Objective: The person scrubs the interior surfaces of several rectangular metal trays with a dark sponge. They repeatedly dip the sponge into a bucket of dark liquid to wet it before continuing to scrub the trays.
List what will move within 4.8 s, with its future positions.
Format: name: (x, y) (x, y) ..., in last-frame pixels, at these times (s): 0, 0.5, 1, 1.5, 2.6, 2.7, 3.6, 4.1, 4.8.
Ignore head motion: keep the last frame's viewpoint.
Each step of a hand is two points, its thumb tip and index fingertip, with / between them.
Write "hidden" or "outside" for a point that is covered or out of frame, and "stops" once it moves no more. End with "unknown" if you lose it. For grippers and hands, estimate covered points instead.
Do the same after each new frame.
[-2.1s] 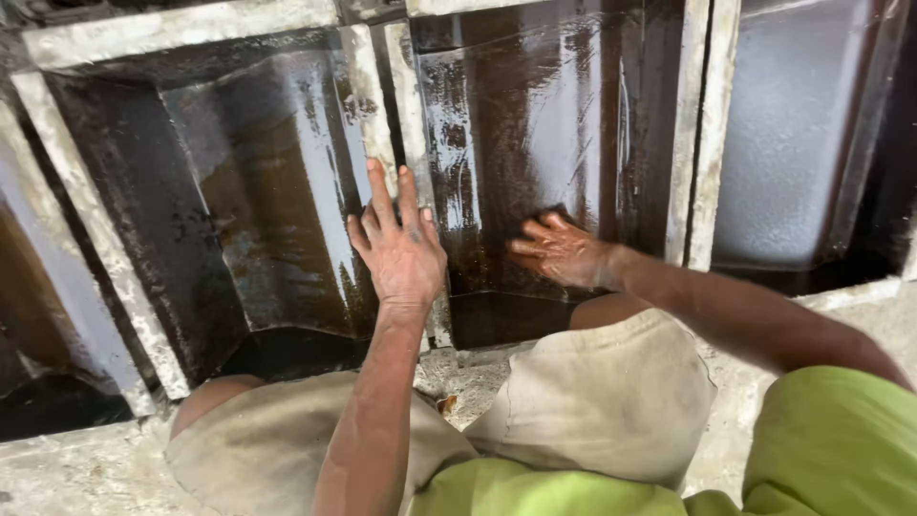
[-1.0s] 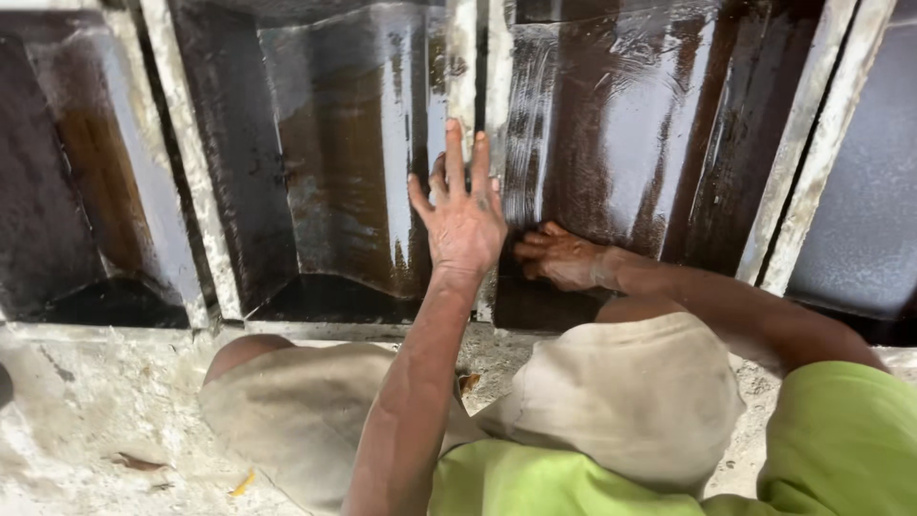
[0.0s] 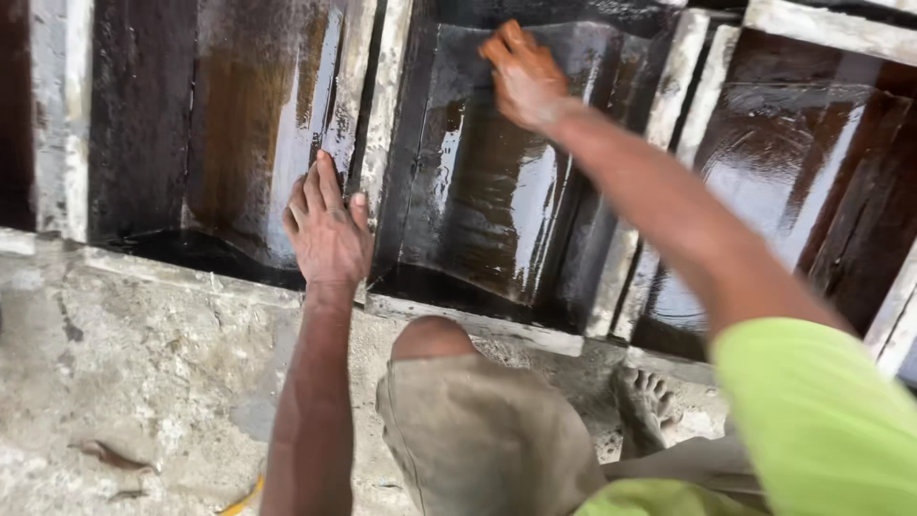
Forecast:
dark sponge: (496, 46) (469, 106) (430, 260) (490, 120) (414, 185) (420, 118) (400, 202) (441, 41) outside
right hand: (515, 77)/(483, 57) (471, 155)/(464, 154) (445, 291)/(430, 287) (540, 112)/(499, 111) (417, 178)/(411, 176) (415, 115)/(415, 105) (401, 209)/(396, 200) (435, 45)/(425, 16) (430, 16)/outside

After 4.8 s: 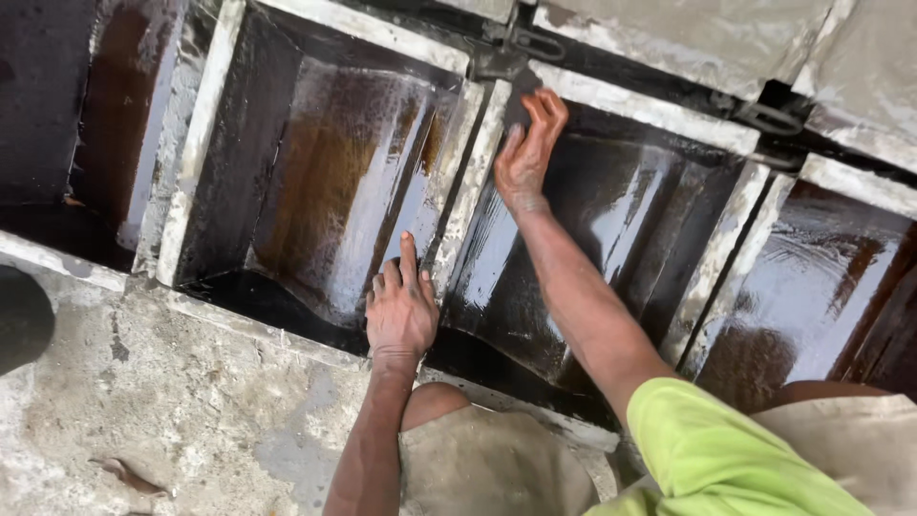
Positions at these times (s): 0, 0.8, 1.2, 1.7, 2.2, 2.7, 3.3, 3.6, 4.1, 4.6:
dark sponge: (523, 97) (524, 131) (525, 136) (517, 95) (529, 107) (642, 138) (702, 142) (684, 147) (604, 298) (639, 101)
left hand: (423, 275)/(402, 234) (425, 279)/(404, 238) (420, 276)/(400, 236) (419, 273)/(400, 233) (420, 275)/(394, 233) (416, 273)/(395, 236) (418, 275)/(398, 239) (421, 277)/(399, 241) (457, 285)/(397, 238) (451, 276)/(393, 231)
right hand: (526, 120)/(522, 93) (523, 143)/(521, 111) (519, 154)/(525, 143) (535, 136)/(518, 117) (526, 154)/(523, 138) (648, 175)/(648, 168) (691, 187)/(694, 180) (676, 195)/(680, 187) (616, 319)/(617, 326) (633, 150)/(633, 137)

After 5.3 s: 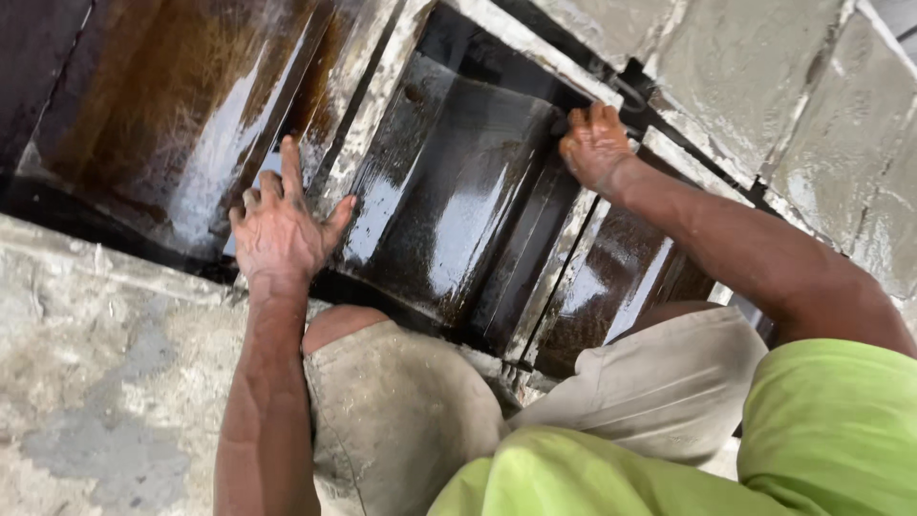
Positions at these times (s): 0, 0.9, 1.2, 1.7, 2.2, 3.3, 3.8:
dark sponge: (573, 122) (553, 107) (453, 61) (433, 62) (443, 30) (519, 137) (539, 197)
right hand: (578, 161)/(583, 160) (575, 166)/(571, 156) (479, 118)/(485, 107) (433, 93)/(423, 73) (457, 85)/(433, 55) (517, 197)/(502, 173) (543, 229)/(544, 238)

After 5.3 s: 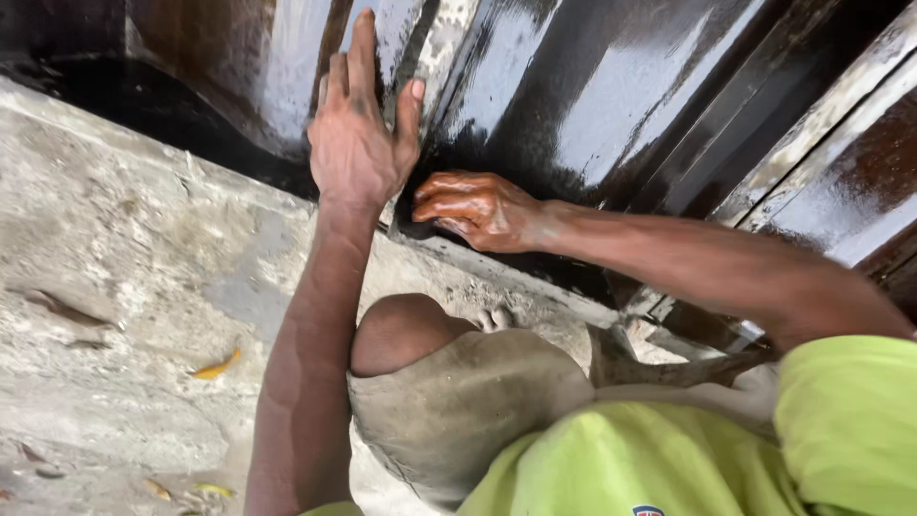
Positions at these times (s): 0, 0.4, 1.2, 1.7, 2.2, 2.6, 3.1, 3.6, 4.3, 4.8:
dark sponge: (418, 212) (422, 211) (437, 211) (473, 224) (486, 198) (475, 186) (587, 261) (628, 197) (709, 155) outside
right hand: (439, 223)/(422, 226) (438, 226)/(424, 233) (478, 237)/(443, 240) (496, 254)/(485, 247) (513, 221)/(471, 211) (483, 217)/(468, 208) (622, 290)/(594, 284) (670, 242)/(618, 241) (729, 225)/(697, 232) (784, 86)/(774, 76)

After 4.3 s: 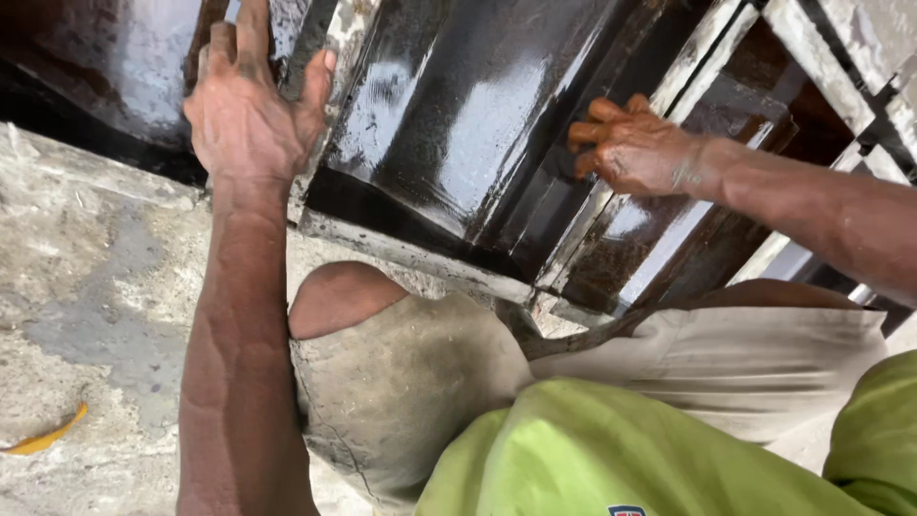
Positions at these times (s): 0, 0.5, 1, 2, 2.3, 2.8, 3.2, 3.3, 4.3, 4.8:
dark sponge: (585, 140) (649, 2) (455, 218) (380, 56) (318, 185) (364, 129) outside outside outside (360, 102)
left hand: (331, 60)/outside (331, 64)/outside (329, 67)/outside (330, 67)/outside (325, 72)/(268, 4) (312, 80)/(272, 11) (311, 84)/(261, 12) (309, 85)/(261, 13) (309, 93)/(263, 23) (309, 84)/(261, 14)
right hand: (605, 200)/(581, 208) (635, 79)/(627, 71) (507, 250)/(455, 244) (397, 128)/(392, 68) (324, 176)/(338, 164) (380, 98)/(380, 92) outside outside outside (354, 120)/(363, 90)

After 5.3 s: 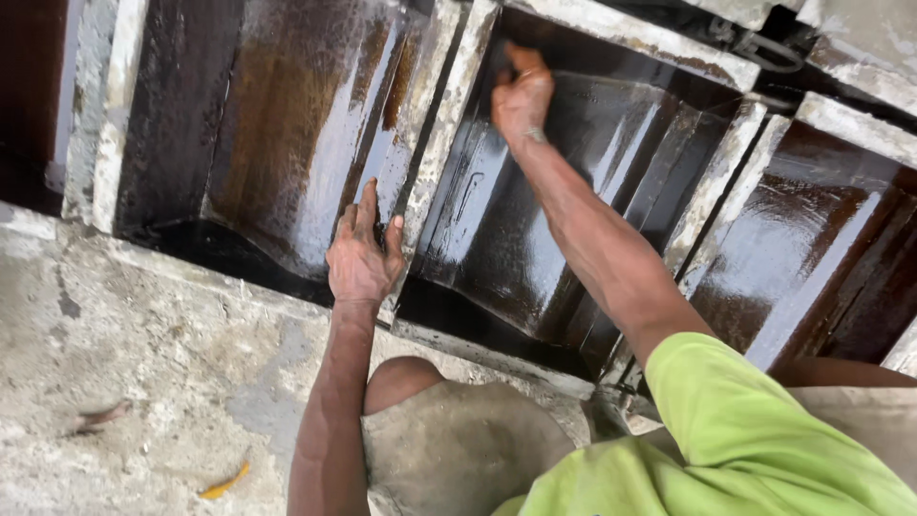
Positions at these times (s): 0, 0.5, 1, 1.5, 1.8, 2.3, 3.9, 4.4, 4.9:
dark sponge: (504, 64) (503, 59) (441, 253) (457, 191) (536, 237) (556, 259) hidden hidden hidden
right hand: (496, 86)/(503, 32) (515, 76)/(499, 37) (450, 265)/(442, 269) (468, 233)/(456, 221) (565, 231)/(538, 223) (555, 260)/(558, 279) unknown

